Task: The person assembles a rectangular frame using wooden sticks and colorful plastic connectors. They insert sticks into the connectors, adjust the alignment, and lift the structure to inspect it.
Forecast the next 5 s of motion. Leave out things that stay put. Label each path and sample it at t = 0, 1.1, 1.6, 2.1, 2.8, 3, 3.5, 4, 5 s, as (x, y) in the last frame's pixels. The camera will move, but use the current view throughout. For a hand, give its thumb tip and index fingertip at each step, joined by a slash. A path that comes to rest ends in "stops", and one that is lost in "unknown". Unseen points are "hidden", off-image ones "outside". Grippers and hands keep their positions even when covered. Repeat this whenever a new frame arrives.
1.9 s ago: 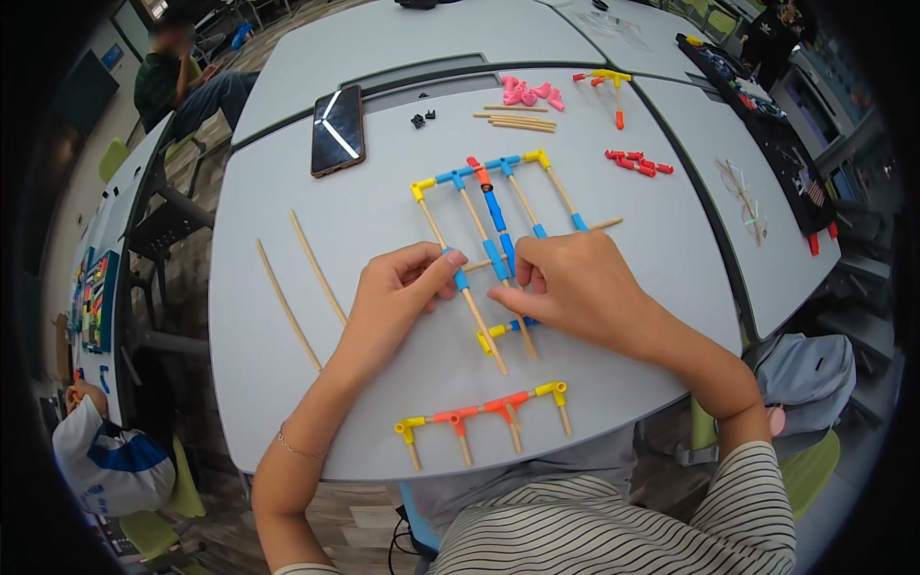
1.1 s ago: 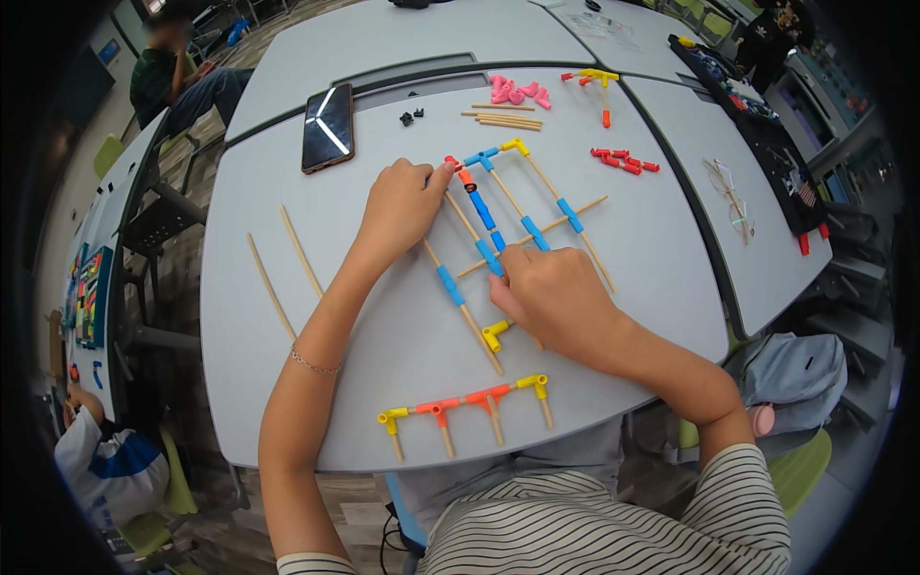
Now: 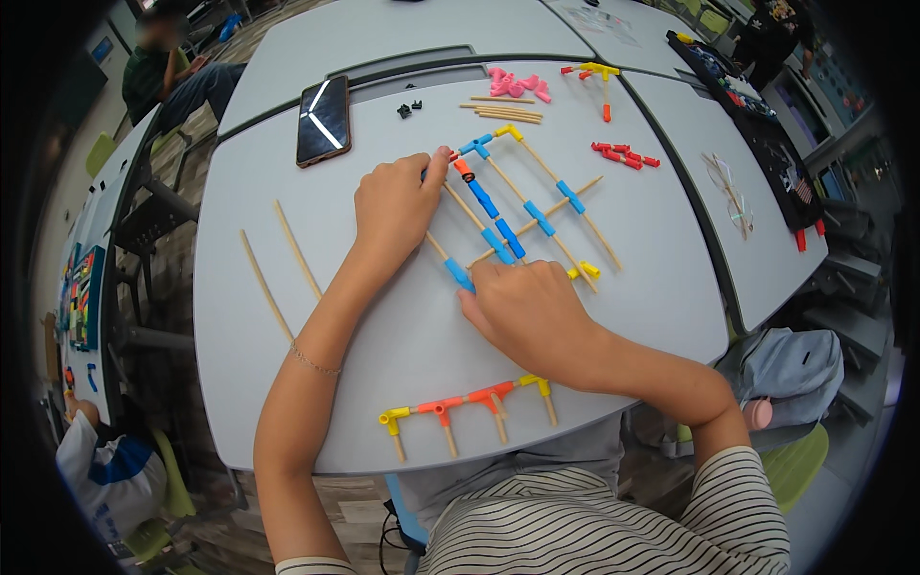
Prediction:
wooden stick frame with blue and yellow connectors: (503, 230) (503, 227) (500, 220) (487, 219) (473, 239) (472, 238) (470, 244) (470, 246) (463, 243)
short wooden stick: (572, 264) (576, 260) (574, 246) (558, 246) (543, 276) (543, 279) (538, 287) (536, 291) (509, 298)
left hand: (442, 151)/(425, 187) (435, 145)/(425, 185) (434, 145)/(417, 181) (433, 181)/(405, 165) (402, 272)/(419, 258) (400, 272)/(418, 259) (409, 281)/(417, 266) (400, 275)/(414, 264) (381, 265)/(406, 245)
right hand: (469, 300)/(494, 295) (466, 290)/(491, 296) (472, 278)/(502, 275) (574, 184)/(572, 174) (569, 199)/(571, 195) (572, 199)/(572, 196) (567, 199)/(566, 207) (568, 207)/(573, 207) (544, 280)/(543, 248)

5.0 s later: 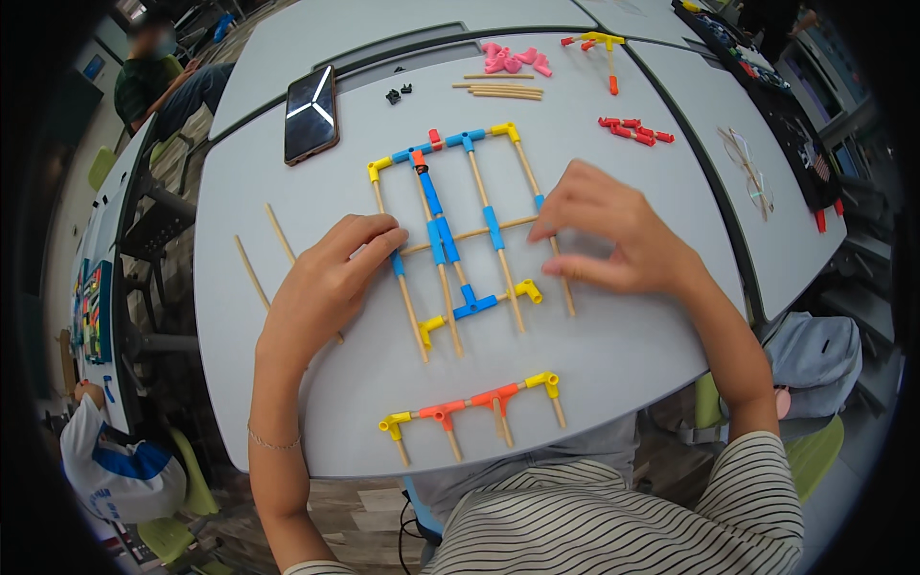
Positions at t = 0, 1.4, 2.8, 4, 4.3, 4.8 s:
wooden stick frame with blue and yellow connectors: (460, 234) (466, 220) (473, 214) (464, 225) stops
short wooden stick: (512, 292) (518, 281) (525, 271) (519, 285) (518, 284) (507, 283)
left hand: (377, 262)/(400, 239) (422, 338)/(416, 330) (414, 270)/(402, 266) (405, 270)/(389, 238) stops
right hand: (550, 272)/(548, 236) (537, 197)/(552, 187) (548, 186)/(558, 179) (580, 188)/(582, 194) (583, 204)/(585, 207) (573, 200)/(583, 214)

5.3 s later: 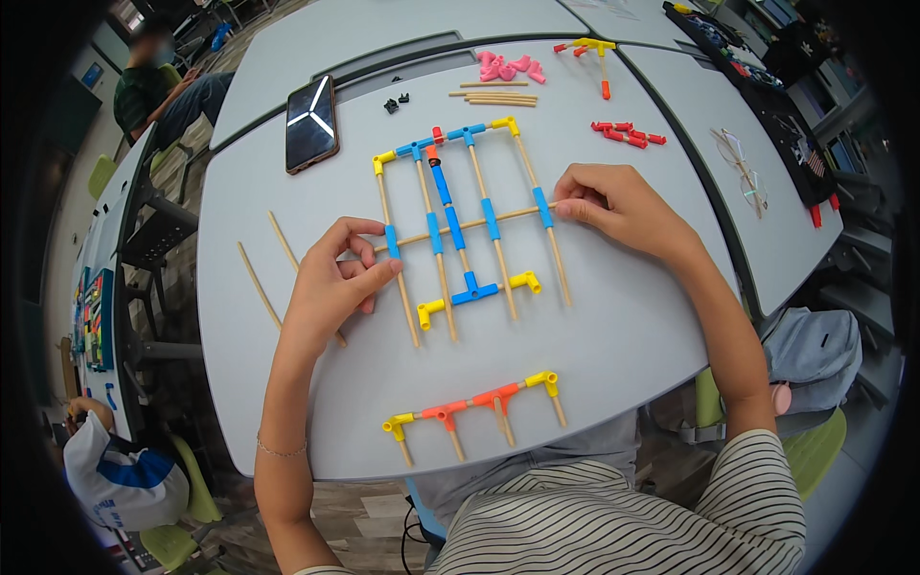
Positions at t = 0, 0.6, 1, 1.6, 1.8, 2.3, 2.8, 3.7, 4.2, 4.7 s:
orange and yellow connector bar with short sticks: (470, 402) (470, 402) (470, 402) (470, 402) (470, 402) (487, 385) (489, 383) (493, 395) stops
short wooden stick: (505, 280) (507, 275) (508, 272) (506, 270) (507, 268) (504, 262) (504, 261) (504, 272) stops
left hand: (401, 266)/(384, 239) (401, 262)/(382, 236) (403, 259)/(383, 235) (395, 239)/(379, 235) (387, 228)/(375, 228) (384, 223)/(378, 225) (393, 238)/(379, 249) (397, 246)/(381, 250) (396, 245)/(382, 250) (385, 235)/(370, 228)
right hand: (566, 197)/(572, 205) (558, 196)/(565, 201) (556, 190)/(567, 197) (530, 347)/(543, 326) (512, 422)/(505, 402) (501, 346)/(511, 335) (505, 361)/(517, 343) (553, 193)/(558, 189) (547, 209)/(550, 195) (551, 197)/(552, 182)

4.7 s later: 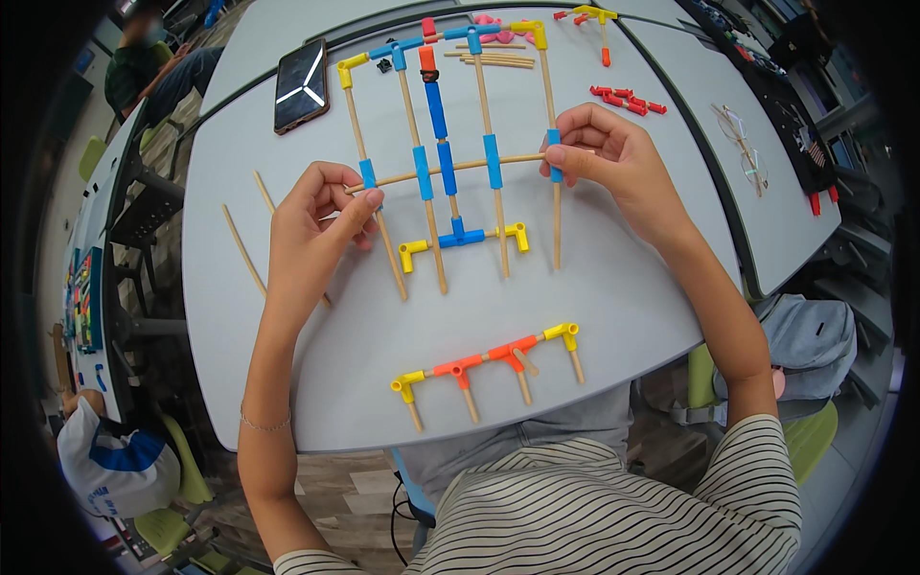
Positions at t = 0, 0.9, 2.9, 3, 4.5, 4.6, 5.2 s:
wooden stick frame with blue and yellow connectors: (447, 161) (454, 174) (435, 183) (432, 177) (301, 120) (302, 120) (349, 148)
short wooden stick: (502, 233) (545, 279) (506, 246) (505, 238) hidden (519, 79) (523, 87)
left hand: (375, 190)/(360, 185) (342, 240)/(354, 213) (371, 192)/(405, 167) (370, 189)/(403, 164) (249, 166)/(281, 123) (249, 163)/(284, 121) (229, 165)/(303, 111)
right hand: (550, 154)/(550, 141) (629, 171)/(613, 133) (549, 155)/(557, 136) (549, 152)/(562, 132) (524, 78)/(523, 74) (518, 83)/(521, 77) (556, 194)/(536, 188)

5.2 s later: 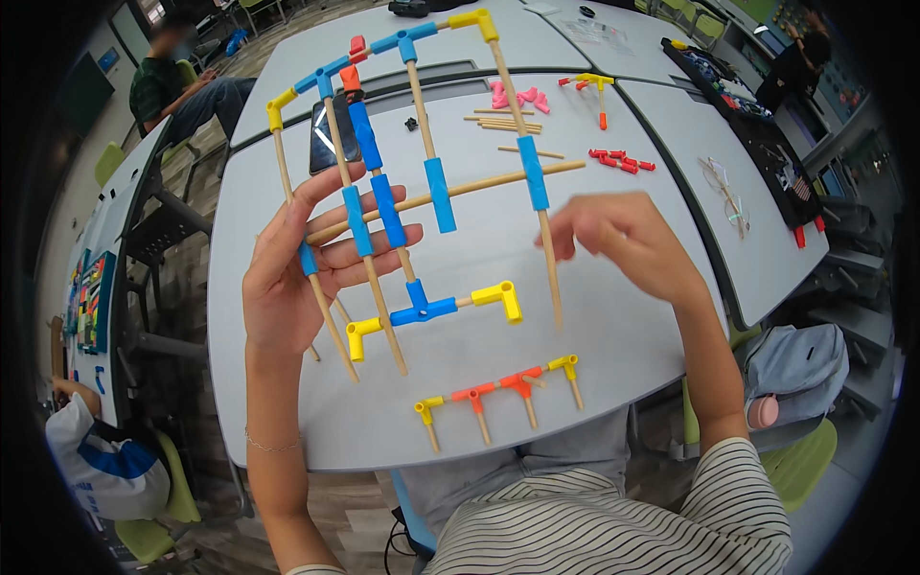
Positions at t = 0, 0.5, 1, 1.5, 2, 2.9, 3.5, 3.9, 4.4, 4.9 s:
wooden stick frame with blue and yellow connectors: (391, 198) (390, 188) (414, 193) (441, 202) (440, 202) (447, 206) (438, 199) (441, 203) stops
orange and yellow connector bar with short sticks: (497, 385) (487, 358) (460, 283) (461, 281) (464, 279) (476, 282) stops
left hand: (290, 198)/(351, 161) (284, 210)/(339, 150) (310, 228)/(359, 173) (355, 229)/(394, 184) (354, 230)/(390, 183) (369, 242)/(399, 192) (362, 235)/(392, 182) (353, 244)/(392, 189) (355, 245)/(394, 194) (361, 246)/(399, 192)
right hand: (558, 245)/(542, 240) (505, 359)/(508, 342) (475, 271)/(493, 262) (477, 260)/(488, 256) (479, 257)/(489, 256) (541, 195)/(574, 210) (520, 231)/(526, 226) (532, 235)/(539, 233) (537, 239)/(543, 237) (541, 237)/(548, 236)

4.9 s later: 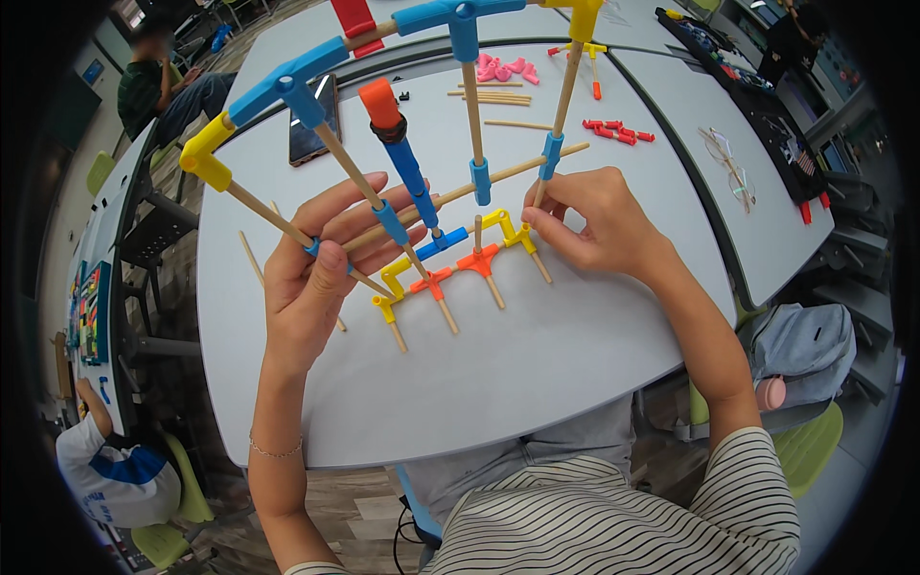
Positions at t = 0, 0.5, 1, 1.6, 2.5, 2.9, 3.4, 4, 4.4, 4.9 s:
left hand: (328, 238)/(369, 176) (329, 240)/(371, 176) (335, 241)/(375, 178) (342, 248)/(380, 190) (323, 240)/(369, 183) (325, 233)/(368, 178) (321, 238)/(366, 181) (340, 252)/(378, 198) stops
right hand: (531, 214)/(539, 213) (531, 213)/(539, 212) (533, 217)/(538, 214) (530, 227)/(537, 223) (517, 230)/(531, 222) (481, 255)/(501, 228) (471, 230)/(471, 223) (474, 232)/(476, 224) (477, 232)/(482, 213) (481, 230)/(486, 206)

